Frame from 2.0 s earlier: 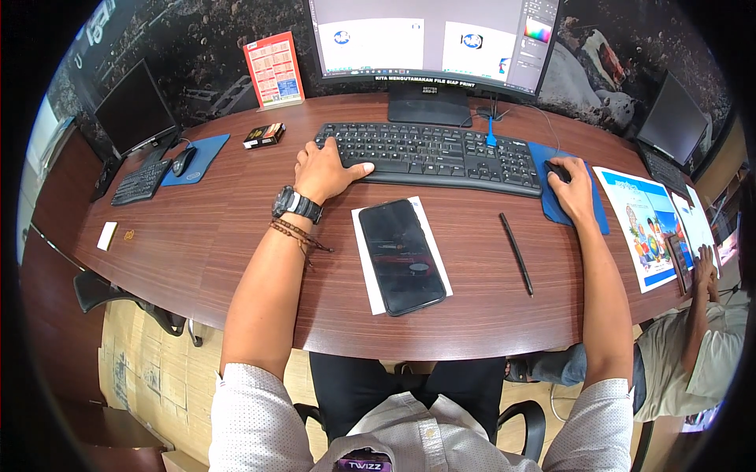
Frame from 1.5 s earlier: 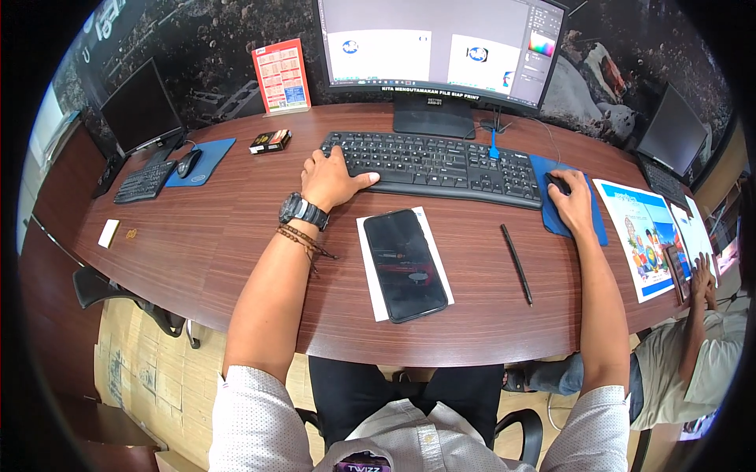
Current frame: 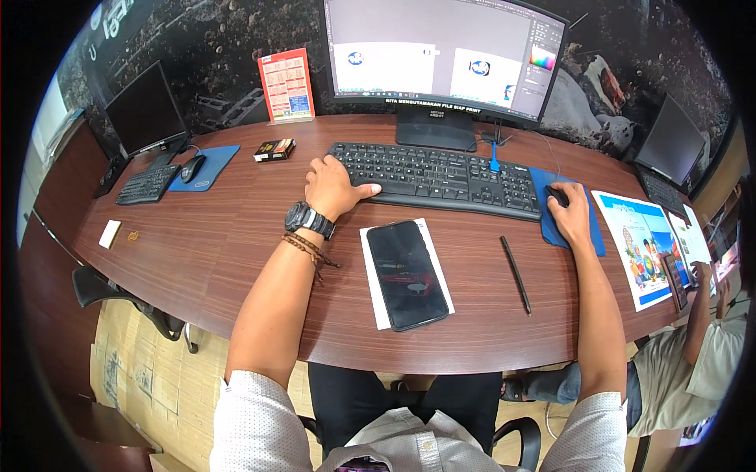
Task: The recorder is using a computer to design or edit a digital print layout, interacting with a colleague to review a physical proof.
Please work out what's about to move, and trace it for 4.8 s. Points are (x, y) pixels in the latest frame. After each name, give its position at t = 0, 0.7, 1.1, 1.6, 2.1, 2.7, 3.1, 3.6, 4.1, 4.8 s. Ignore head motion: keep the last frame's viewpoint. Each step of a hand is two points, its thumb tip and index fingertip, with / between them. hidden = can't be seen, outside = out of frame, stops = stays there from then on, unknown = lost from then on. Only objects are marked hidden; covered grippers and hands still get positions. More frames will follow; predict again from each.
left hand: (375, 190)/(329, 166) (376, 194)/(356, 171) (370, 194)/(336, 173) (373, 195)/(336, 184) (373, 196)/(337, 184) (373, 195)/(336, 184) (372, 196)/(358, 174) (383, 192)/(362, 177) (384, 194)/(359, 167) (384, 194)/(374, 180)

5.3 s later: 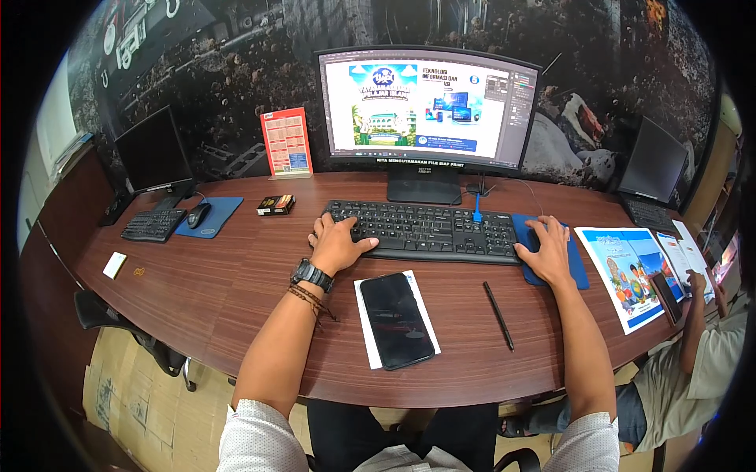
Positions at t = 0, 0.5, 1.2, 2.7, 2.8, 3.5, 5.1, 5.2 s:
right hand: (519, 247)/(530, 223) (520, 246)/(529, 226) (535, 243)/(539, 230) stops

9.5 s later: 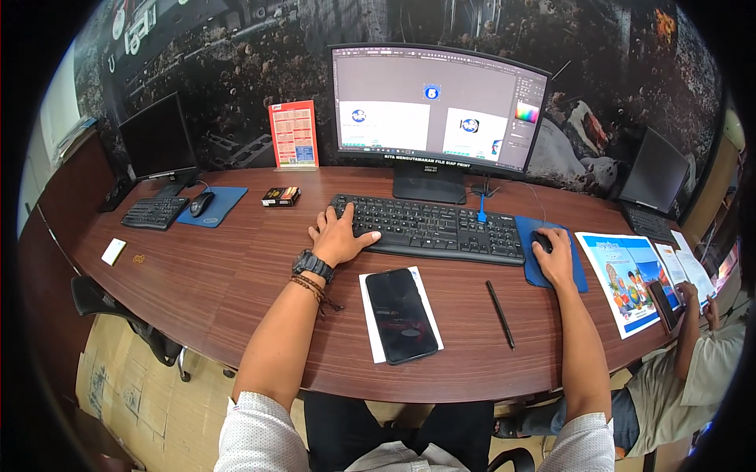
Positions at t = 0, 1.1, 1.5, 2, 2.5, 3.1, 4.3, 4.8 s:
left hand: (378, 238)/(347, 207) (389, 253)/(371, 220) (391, 253)/(373, 223) (383, 241)/(358, 209) (382, 242)/(357, 211) (465, 264)/(458, 231) (480, 269)/(470, 232) (483, 269)/(472, 233)

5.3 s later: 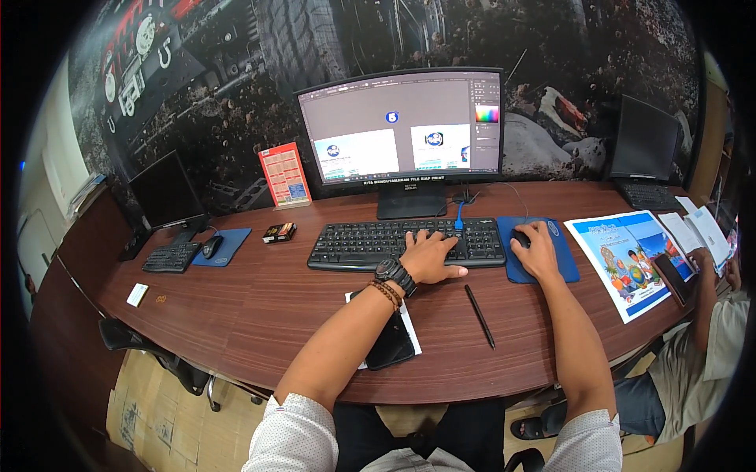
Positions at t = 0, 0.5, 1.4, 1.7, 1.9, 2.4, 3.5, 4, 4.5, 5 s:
left hand: (464, 275)/(453, 241) (465, 275)/(453, 241) (466, 275)/(453, 241) (466, 276)/(454, 241) (465, 276)/(454, 242) (467, 275)/(454, 241) (353, 256)/(329, 239) (360, 262)/(334, 242) (361, 262)/(335, 242) (362, 263)/(350, 244)

